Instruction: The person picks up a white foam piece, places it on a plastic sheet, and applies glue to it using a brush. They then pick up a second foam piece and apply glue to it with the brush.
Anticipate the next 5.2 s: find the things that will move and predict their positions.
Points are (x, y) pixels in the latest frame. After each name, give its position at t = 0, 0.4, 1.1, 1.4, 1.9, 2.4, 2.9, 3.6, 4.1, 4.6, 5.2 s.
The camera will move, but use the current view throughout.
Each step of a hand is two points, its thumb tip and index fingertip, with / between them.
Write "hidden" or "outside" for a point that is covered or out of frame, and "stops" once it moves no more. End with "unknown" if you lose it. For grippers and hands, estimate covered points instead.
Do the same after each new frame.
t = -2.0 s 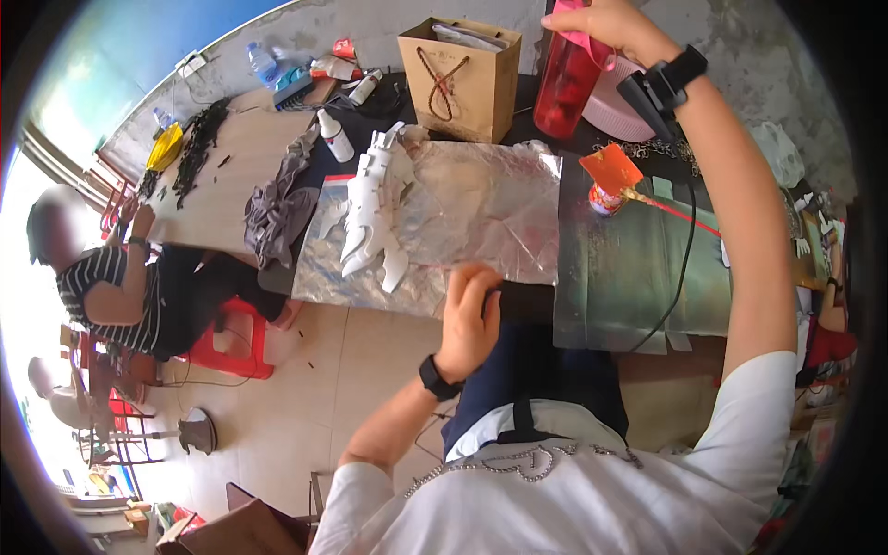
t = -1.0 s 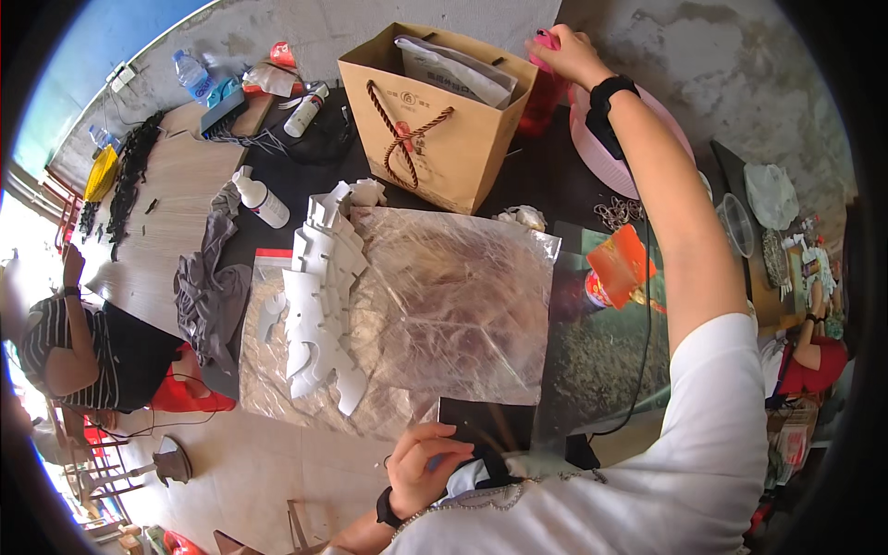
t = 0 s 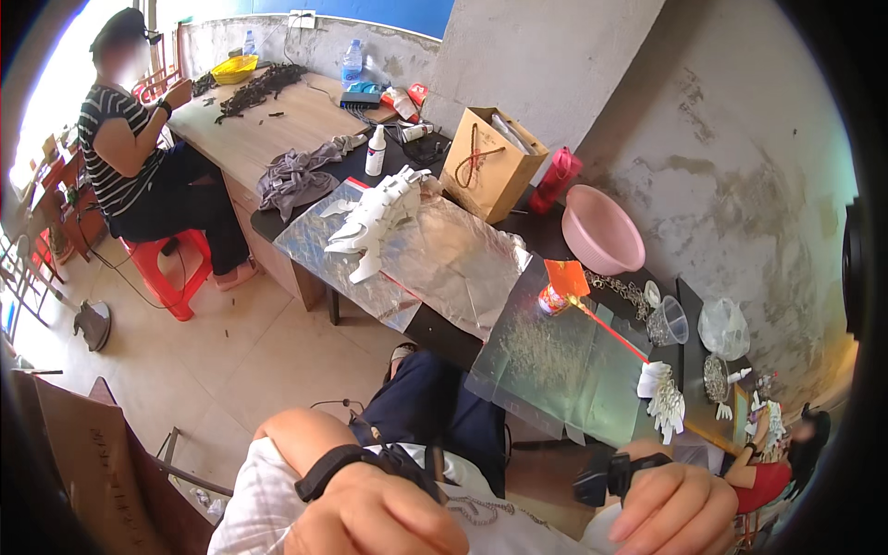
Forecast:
left hand: outside outside (601, 537)/(605, 532) (680, 399)/(679, 396) (699, 398)/(697, 395) (680, 422)/(676, 419) (648, 410)/(645, 406) (642, 393)/(639, 392) (657, 419)/(654, 416) (645, 402)/(641, 400) (591, 397)/(574, 412)
right hand: outside outside (671, 525)/(663, 522) (711, 421)/(711, 413) (743, 413)/(740, 407) (656, 449)/(665, 438) (602, 474)/(604, 474) (605, 461)/(607, 464) (601, 467)/(600, 474) (647, 447)/(649, 447) (709, 441)/(707, 443)

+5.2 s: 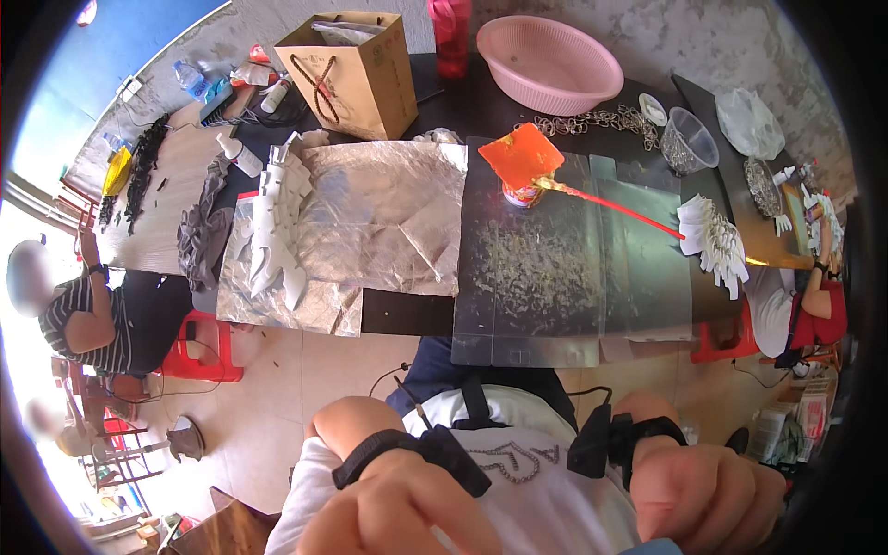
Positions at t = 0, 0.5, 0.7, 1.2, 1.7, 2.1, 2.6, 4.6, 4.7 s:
left hand: outside outside outside (406, 471)/(430, 480) outside outside outside outside outside
right hand: outside outside outside outside outside outside outside (523, 535)/(529, 527) (534, 550)/(541, 545)

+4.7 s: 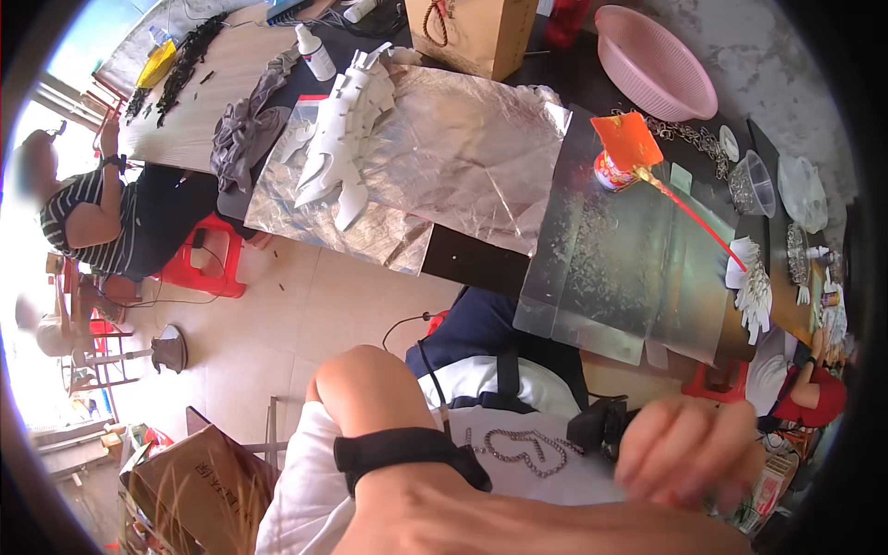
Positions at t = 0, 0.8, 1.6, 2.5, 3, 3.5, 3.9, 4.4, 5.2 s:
white notched foam piece: (337, 143) (335, 131) (557, 217) (601, 212) stops
white notched foam piece: hidden hidden (359, 132) (328, 143) (447, 229) (593, 272) (609, 276) (593, 265) (592, 265)
left hand: outside (342, 182)/(335, 185) (470, 199)/(465, 179) (290, 140)/(285, 144) (413, 230)/(426, 211) (527, 276)/(499, 216) (559, 284)/(560, 251) (539, 263)/(548, 256) (327, 175)/(323, 160)
right hand: (651, 533)/(673, 525) (438, 226)/(431, 213) (625, 247)/(616, 236) (632, 281)/(637, 259) (492, 318)/(500, 256) (627, 304)/(617, 290) (642, 279)/(640, 263) (642, 283)/(641, 268) (595, 324)/(594, 298)

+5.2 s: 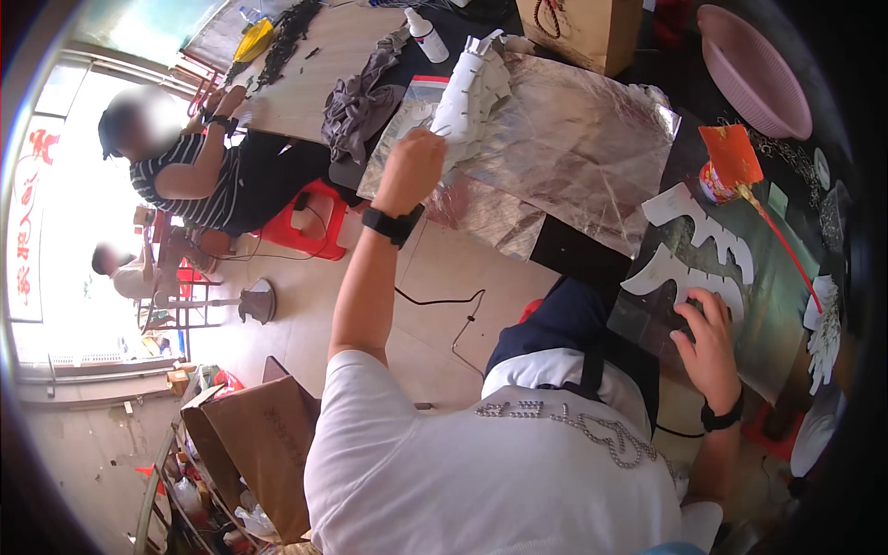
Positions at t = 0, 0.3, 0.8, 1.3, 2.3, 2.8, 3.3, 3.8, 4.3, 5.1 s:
white notched foam piece: (458, 100) (338, 96) (618, 236) (578, 201) (511, 152) stops
left hand: (442, 154)/(438, 140) (347, 107)/(344, 95) (638, 338)/(641, 307) (536, 206)/(542, 175) (688, 334)/(698, 311) (695, 354)/(709, 351) (678, 354)/(689, 347) (641, 165)/(654, 122) (719, 161)/(728, 148) (721, 157)/(722, 148)
right hand: (680, 338)/(684, 311) (671, 336)/(677, 303) (639, 290)/(632, 254) (610, 243)/(594, 231) (715, 320)/(677, 344) (737, 358)/(692, 384) (706, 349)/(673, 364) (771, 280)/(763, 259) (788, 250)/(775, 233) (793, 216)/(777, 216)

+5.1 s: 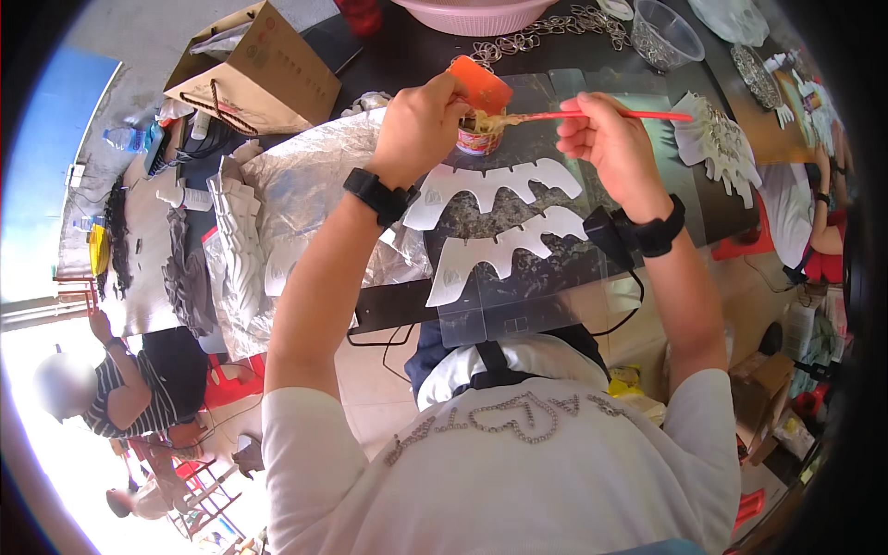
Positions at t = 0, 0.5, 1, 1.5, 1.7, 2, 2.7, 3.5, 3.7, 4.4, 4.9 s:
red-handled glue brush: (586, 115) (585, 112) (598, 123) (591, 133) (597, 134) (602, 113) (613, 131) (606, 98) (652, 72) (556, 164) (564, 167)
orange square plastic lid: (479, 87) (479, 86) (479, 85) (480, 86) (479, 86) (480, 86) (474, 84) (474, 91) (474, 93) (458, 102) (458, 102)
left hand: (461, 107)/(458, 96) (463, 104)/(460, 98) (463, 104)/(458, 95) (463, 102)/(459, 95) (463, 103)/(458, 97) (463, 103)/(459, 97) (465, 105)/(460, 95) (465, 124)/(462, 98) (460, 125)/(463, 95) (487, 267)/(462, 223) (497, 267)/(474, 217)
right hand: (578, 94)/(559, 109) (579, 82)/(556, 106) (615, 105)/(592, 115) (580, 124)/(564, 130) (584, 131)/(567, 128) (621, 88)/(592, 109) (663, 128)/(627, 130) (653, 123)/(641, 122) (695, 113)/(687, 109) (585, 152)/(565, 155) (589, 157)/(576, 159)

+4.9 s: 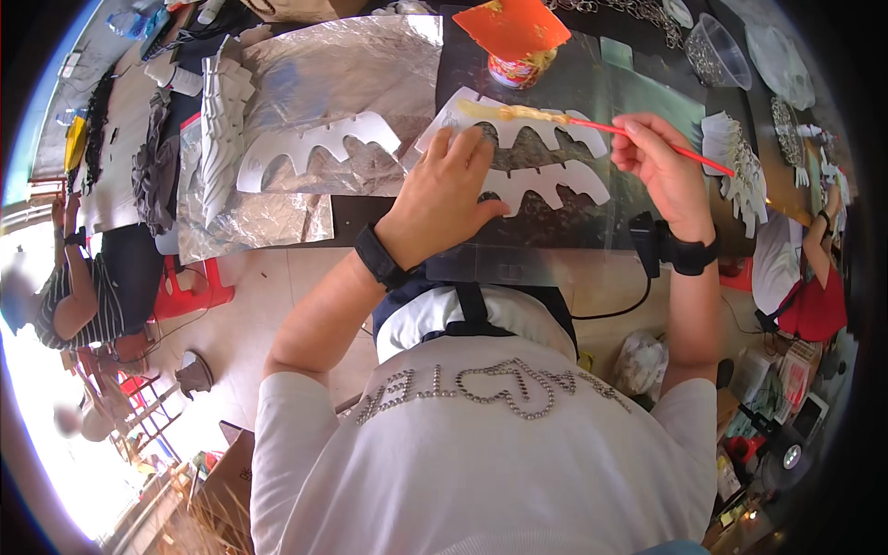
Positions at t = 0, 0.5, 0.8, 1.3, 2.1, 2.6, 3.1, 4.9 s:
red-handled glue brush: (599, 126) (661, 151) (664, 170) (676, 157) (574, 143) (573, 125) (587, 146) (622, 147)
left hand: (501, 207)/(490, 148) (513, 223)/(510, 153) (514, 223)/(508, 152) (517, 224)/(508, 151) (509, 228)/(491, 159) (508, 228)/(489, 161) (506, 228)/(488, 161) (519, 232)/(515, 165)
right hand: (628, 125)/(613, 122) (670, 154)/(659, 145) (670, 185)/(662, 173) (701, 181)/(691, 162) (568, 139)/(557, 133) (570, 132)/(562, 123) (575, 142)/(563, 133) (604, 146)/(594, 138)

